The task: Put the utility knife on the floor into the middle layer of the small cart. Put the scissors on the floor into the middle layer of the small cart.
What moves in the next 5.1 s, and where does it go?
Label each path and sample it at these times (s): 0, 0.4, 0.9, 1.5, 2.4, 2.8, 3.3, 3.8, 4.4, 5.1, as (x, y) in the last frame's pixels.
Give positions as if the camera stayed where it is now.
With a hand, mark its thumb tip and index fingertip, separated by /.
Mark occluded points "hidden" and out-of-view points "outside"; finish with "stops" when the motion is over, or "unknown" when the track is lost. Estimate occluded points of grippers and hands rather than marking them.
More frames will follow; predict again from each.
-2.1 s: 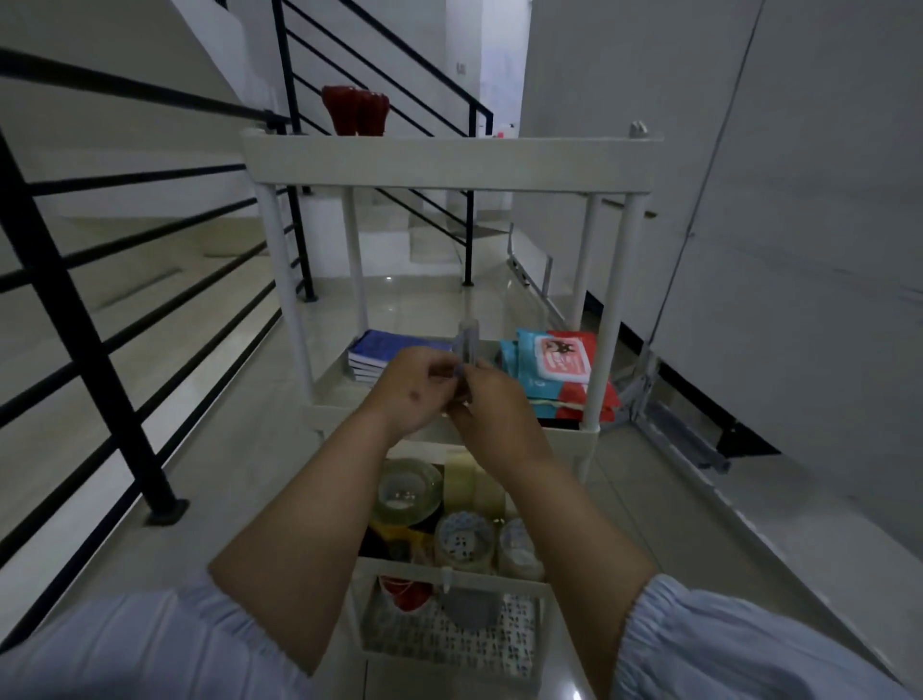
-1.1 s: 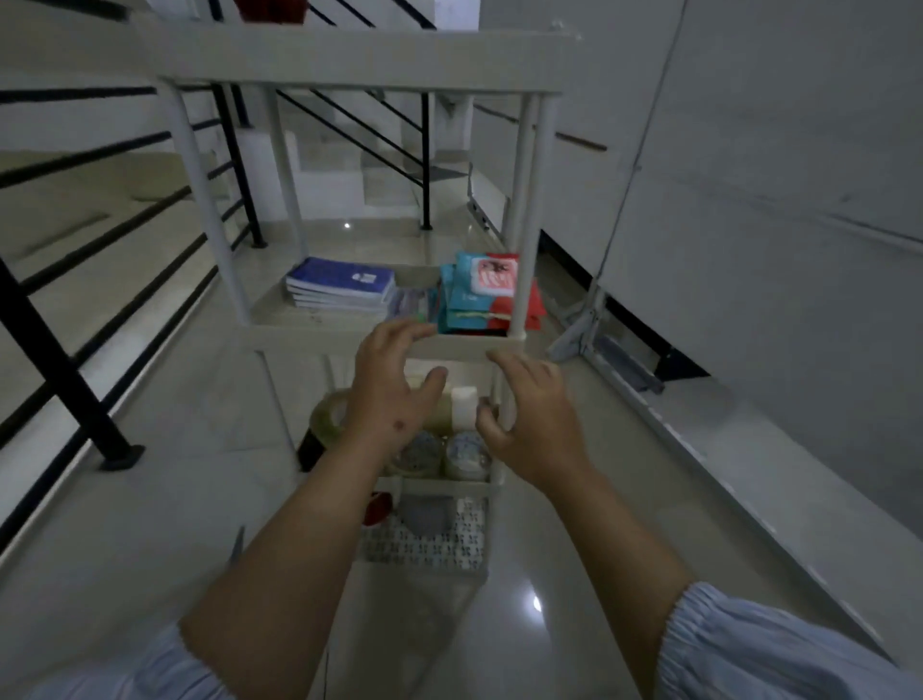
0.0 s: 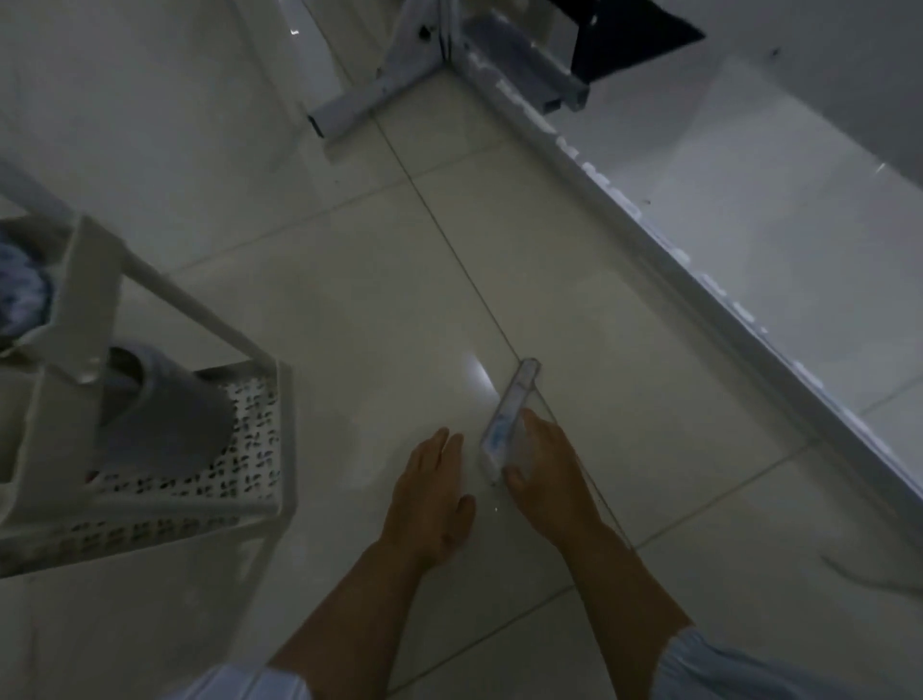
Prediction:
clear utility knife with blue slider: (509, 414) (514, 414) (459, 399) outside hidden hidden hidden hidden hidden hidden
left hand: (472, 484)/(455, 424) (478, 490)/(482, 432) (435, 528)/(469, 447) unknown
right hand: (514, 465)/(517, 427) (503, 458)/(508, 410) (448, 471)/(456, 401) unknown

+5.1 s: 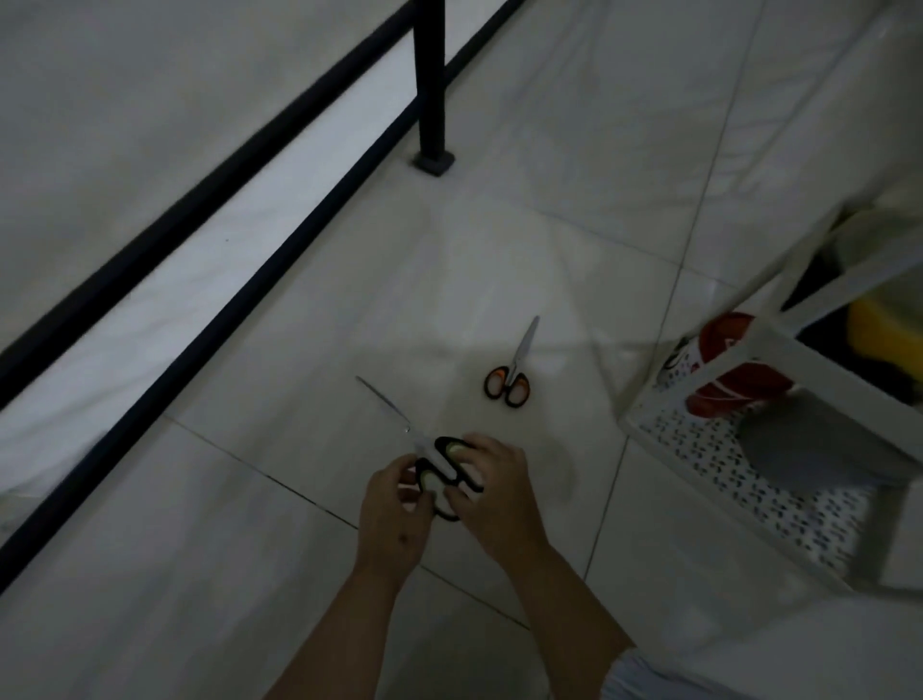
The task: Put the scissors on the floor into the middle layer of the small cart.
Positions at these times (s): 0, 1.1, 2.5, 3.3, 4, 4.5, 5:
large black and green scissors: (423, 449) hidden hidden hidden hidden hidden outside

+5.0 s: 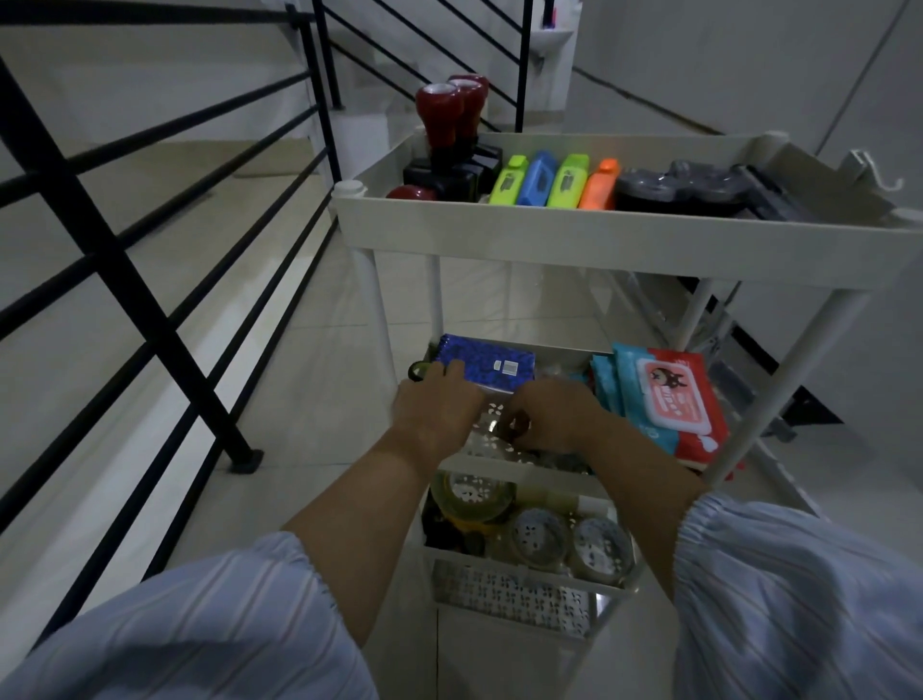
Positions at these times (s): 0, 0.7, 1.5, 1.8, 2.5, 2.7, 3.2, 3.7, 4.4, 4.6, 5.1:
large black and green scissors: (424, 372) (448, 407) (468, 416) stops
small black and orange scissors: hidden hidden hidden (319, 649) (343, 600) (344, 606) (332, 625) (320, 610) (442, 449) (465, 397) (473, 423)
left hand: (452, 412)/(473, 397) (484, 433)/(494, 437) (367, 569)/(372, 529) (313, 654)/(309, 613) (340, 647)/(332, 626) (342, 633)/(337, 631) (316, 645)/(317, 617) (283, 622)/(281, 584) (390, 480)/(404, 410) (433, 440)/(457, 375) (430, 429)/(447, 409)
right hand: (508, 433)/(498, 425) (514, 438)/(504, 422) (392, 548)/(387, 532) (342, 633)/(337, 595) (358, 641)/(345, 611) (365, 645)/(346, 623) (350, 639)/(333, 608) (345, 608)/(335, 596) (474, 457)/(469, 437) (486, 416)/(479, 398) (488, 426)/(484, 409)

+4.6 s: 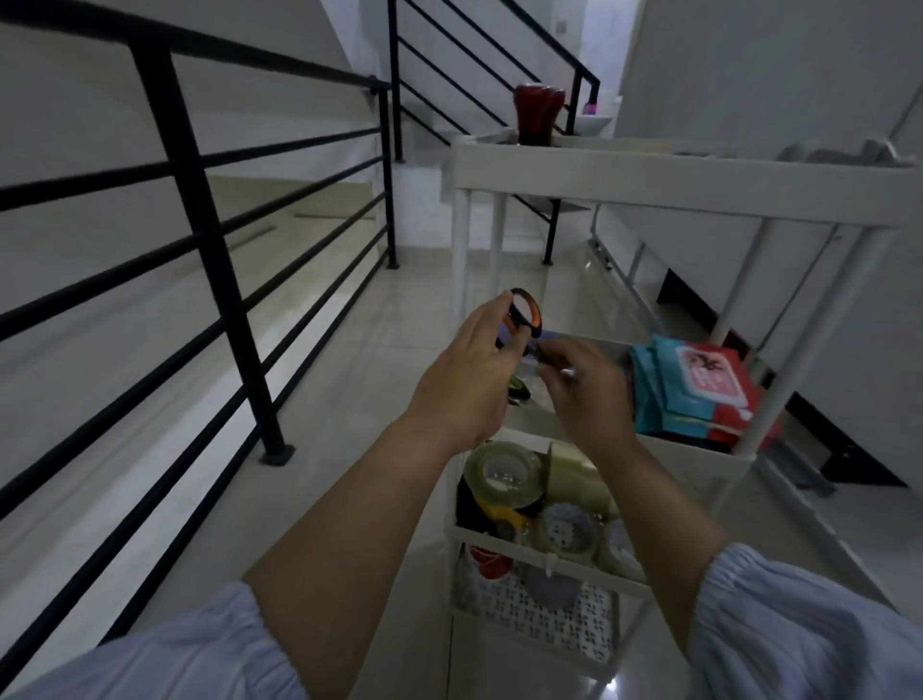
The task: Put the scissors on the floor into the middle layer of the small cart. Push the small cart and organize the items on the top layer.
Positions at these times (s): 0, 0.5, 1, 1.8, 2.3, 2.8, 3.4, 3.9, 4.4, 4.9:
small black and orange scissors: (529, 335) (525, 381) (542, 398) (521, 394) stops
white tiered cart: (613, 411) (613, 411) (613, 411) (613, 411) (613, 411) (613, 411) (575, 445) (596, 461) (713, 505) (798, 524)
left hand: (498, 369)/(524, 314) (487, 380)/(501, 369) (505, 386)/(515, 384) (494, 338)/(507, 316) (501, 149)/(483, 123) (477, 129)/(490, 146) (555, 102)/(461, 105) (569, 152)/(519, 139) (673, 150)/(657, 140) (799, 127)/(783, 137)
right hand: (543, 362)/(537, 346) (538, 387)/(534, 374) (555, 396)/(548, 395) (585, 354)/(588, 344) (738, 181)/(737, 217) (835, 151)/(893, 143) (816, 118)/(883, 148) (831, 104)/(875, 141) outside outside

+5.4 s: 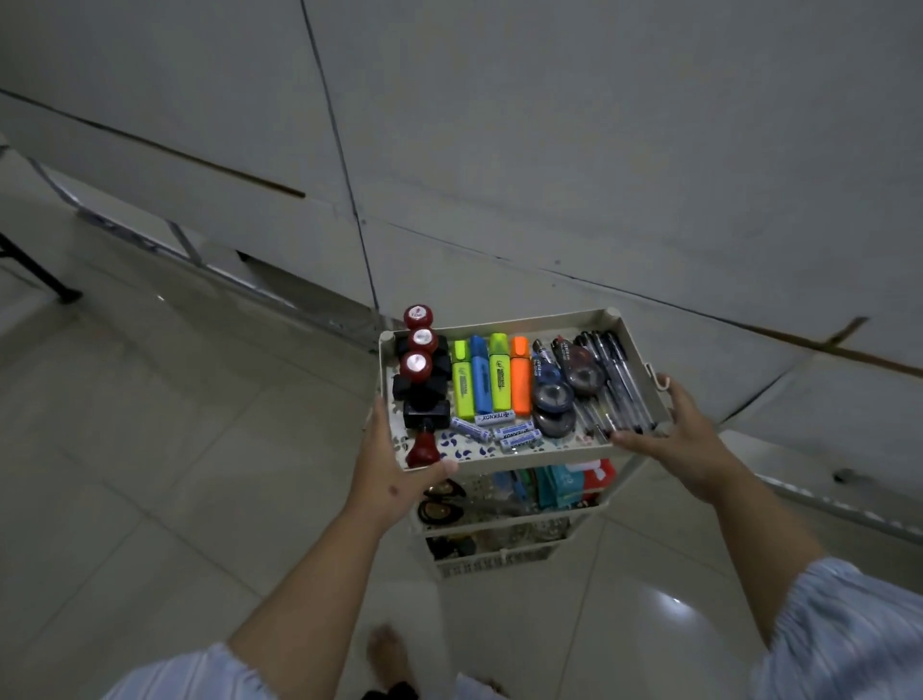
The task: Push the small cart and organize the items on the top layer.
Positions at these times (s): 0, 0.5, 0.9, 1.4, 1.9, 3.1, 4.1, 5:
white tiered cart: (512, 440) (525, 411) (497, 389) (514, 365) (532, 345) (551, 313) (548, 300) (548, 282)
red-handled stamp: (417, 374) (417, 374) (417, 374) (417, 374) (417, 374) (417, 374) (417, 374) (487, 206)
left hand: (460, 462)/(405, 384) (455, 374)/(451, 303) (421, 346)/(420, 281) (449, 340)/(423, 273) (476, 303)/(469, 247) (496, 290)/(479, 235) (487, 275)/(466, 224) (496, 221)/(491, 219)
right hand: (610, 442)/(635, 376) (589, 442)/(648, 408) (540, 400)/(598, 375) (580, 359)/(626, 321) (600, 346)/(650, 317) (621, 311)/(662, 278) (607, 312)/(659, 285) (496, 236)/(505, 216)

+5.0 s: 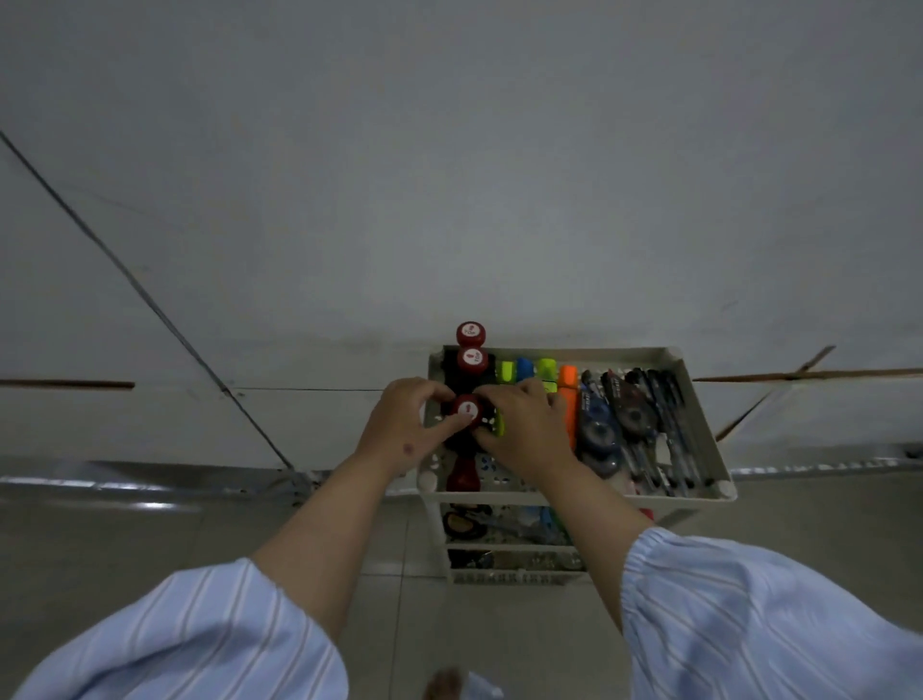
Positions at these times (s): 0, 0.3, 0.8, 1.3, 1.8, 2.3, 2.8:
red-handled stamp: (467, 414) (465, 390) stops
red-handled stamp: (464, 468) (464, 468) (467, 454) (458, 441) (463, 421) stops
left hand: (472, 410)/(456, 399) (458, 385)/(454, 386) (431, 417)/(432, 411) (439, 426)/(444, 407) (443, 427)/(443, 405) (443, 438)/(439, 409) (442, 438)/(439, 412)
right hand: (472, 421)/(471, 386) (470, 400)/(471, 374) (488, 441)/(477, 412) (476, 425)/(467, 409) (472, 438)/(468, 408) (479, 436)/(474, 417) (477, 442)/(473, 420)

